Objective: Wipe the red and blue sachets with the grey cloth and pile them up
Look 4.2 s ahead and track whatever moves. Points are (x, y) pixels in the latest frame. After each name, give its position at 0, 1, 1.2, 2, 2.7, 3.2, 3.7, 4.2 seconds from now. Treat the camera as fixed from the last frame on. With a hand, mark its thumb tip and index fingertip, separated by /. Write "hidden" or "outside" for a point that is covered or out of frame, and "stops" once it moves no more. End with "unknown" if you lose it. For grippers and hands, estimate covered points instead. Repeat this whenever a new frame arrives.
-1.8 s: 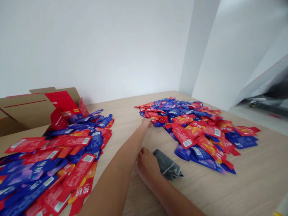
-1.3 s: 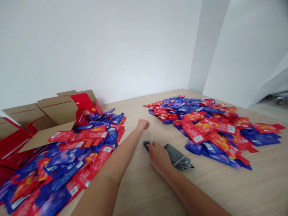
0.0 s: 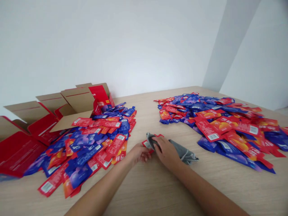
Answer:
grey cloth: (181, 152) (186, 151) (183, 151) (186, 156) (187, 156) (188, 155) (183, 155) (190, 155)
red sachet: (148, 145) (151, 151) (149, 151) (149, 152) hidden hidden hidden hidden
blue sachet: (166, 121) (166, 121) (166, 121) (166, 121) (166, 121) (161, 120) (149, 151) (148, 145)
left hand: (151, 149)/(151, 150) (142, 152)/(146, 143) (144, 153)/(145, 143) (147, 151)/(144, 147) (161, 119)/(159, 121) (158, 120)/(157, 123) (148, 151)/(147, 150) (144, 149)/(144, 149)
right hand: (156, 144)/(152, 139) (162, 139)/(158, 135) (157, 145)/(153, 142) (159, 146)/(155, 145) (160, 143)/(156, 141) (160, 143)/(155, 140) (156, 148)/(152, 144) (164, 139)/(161, 135)

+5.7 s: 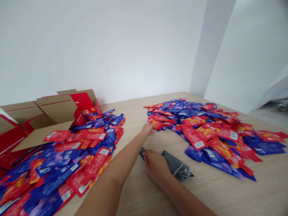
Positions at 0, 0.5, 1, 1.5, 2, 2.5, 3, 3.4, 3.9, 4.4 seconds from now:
grey cloth: (174, 164) (174, 164) (164, 169) (172, 165) (167, 168) (179, 163) (176, 161) (176, 161) (168, 165) (167, 167)
red sachet: (155, 124) (145, 131) (137, 164) (138, 170) (145, 158) (124, 139) (108, 123) (108, 123) hidden hidden
red sachet: hidden hidden hidden hidden hidden (159, 126) (159, 126) (160, 125) (141, 154) (136, 165)
left hand: (154, 124)/(153, 125) (147, 132)/(147, 132) (137, 173)/(136, 168) (135, 177)/(137, 171) (137, 177)/(141, 176) (113, 143)/(114, 145) (153, 128)/(153, 129) (157, 129)/(157, 127) (139, 155)/(140, 156) (138, 164)/(137, 162)
right hand: (147, 156)/(142, 155) (147, 156)/(142, 154) (139, 165)/(135, 160) (146, 157)/(143, 154) (141, 162)/(136, 159) (153, 148)/(151, 144) (150, 151)/(147, 149) (150, 152)/(147, 152) (142, 158)/(138, 153) (141, 162)/(138, 157)

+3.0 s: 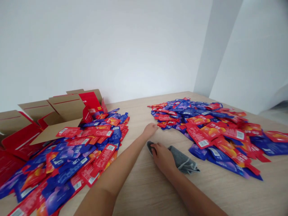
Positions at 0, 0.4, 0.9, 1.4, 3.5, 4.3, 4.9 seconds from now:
grey cloth: (180, 158) (180, 159) (172, 162) (171, 164) (177, 163) (176, 162) (179, 160)
red sachet: (162, 125) (163, 124) (146, 151) (141, 161) hidden hidden hidden
left hand: (157, 127)/(156, 128) (161, 128)/(160, 126) (143, 152)/(144, 153) (143, 160)/(142, 158) unknown
right hand: (154, 149)/(151, 147) (154, 149)/(151, 149) (147, 154)/(142, 150) (146, 158)/(142, 154) (147, 157)/(144, 157) (150, 155)/(145, 152) (154, 151)/(150, 148)

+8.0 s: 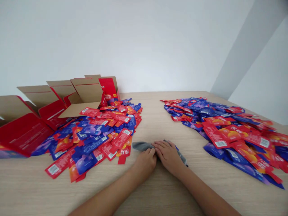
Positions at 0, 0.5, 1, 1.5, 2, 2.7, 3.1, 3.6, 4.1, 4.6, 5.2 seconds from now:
grey cloth: (155, 147) (160, 141) (165, 137) (173, 139) (153, 145) (169, 137) (163, 141) (159, 145) (160, 145) (155, 144) (167, 134)
blue sachet: (176, 148) (163, 153) (165, 149) (162, 152) (164, 142) (139, 125) hidden hidden hidden hidden hidden
left hand: (155, 159)/(156, 156) (156, 158)/(157, 159) (155, 152)/(155, 157) (155, 149)/(154, 148) (156, 154)/(158, 154) (132, 128)/(132, 128) (144, 136)/(140, 133) (145, 144)/(142, 137) (141, 144)/(140, 134) (143, 127)/(146, 128) (135, 148)/(140, 148)
right hand: (157, 149)/(151, 144) (164, 140)/(160, 137) (172, 136)/(170, 137) (181, 130)/(178, 130) (159, 156)/(151, 145) (171, 138)/(168, 133) (174, 135)/(171, 135) (174, 132)/(170, 129) (178, 133)/(176, 131) (170, 142)/(168, 142) (198, 142)/(192, 142)

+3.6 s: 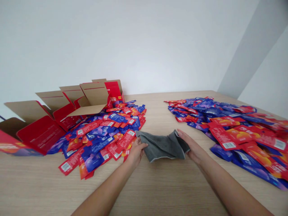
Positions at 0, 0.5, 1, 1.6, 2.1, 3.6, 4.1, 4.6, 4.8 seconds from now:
grey cloth: (163, 146) (166, 146) (162, 147) hidden (178, 165) (175, 149) (177, 153) (183, 155) (180, 151)
left hand: (149, 144)/(146, 137) (145, 145)/(144, 135) (147, 127)/(150, 129) (139, 148)/(144, 148) (157, 147)/(160, 139) (159, 141)/(158, 141) (165, 143)/(164, 140) (160, 148)/(166, 145) (166, 151)/(167, 144)
right hand: (178, 132)/(175, 130) (182, 134)/(181, 132) (174, 143)/(172, 142) (202, 142)/(196, 142) (180, 140)/(172, 134) unknown

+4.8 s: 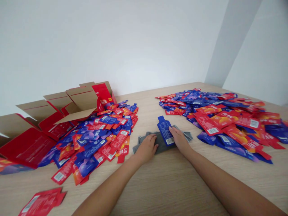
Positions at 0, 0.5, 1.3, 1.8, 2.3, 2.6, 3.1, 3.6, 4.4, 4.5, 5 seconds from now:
grey cloth: (160, 143) (159, 135) (169, 132) (150, 135) stops
blue sachet: (166, 131) (176, 123) (161, 137) (159, 130) (159, 129) (149, 134) (161, 126) (160, 135) (160, 139) (160, 139) (161, 128)
left hand: (157, 145)/(159, 138) (153, 130)/(155, 129) (159, 149)/(162, 140) (152, 145)/(150, 136) stops
right hand: (169, 127)/(167, 133) (180, 122)/(174, 123) (165, 130)/(162, 130) (160, 139)/(157, 132) (163, 137)/(156, 128) (155, 146)/(150, 139) (167, 136)/(161, 128) (158, 146)/(156, 140) (165, 135)/(163, 123) (163, 139)/(159, 133) (160, 137)/(158, 131)

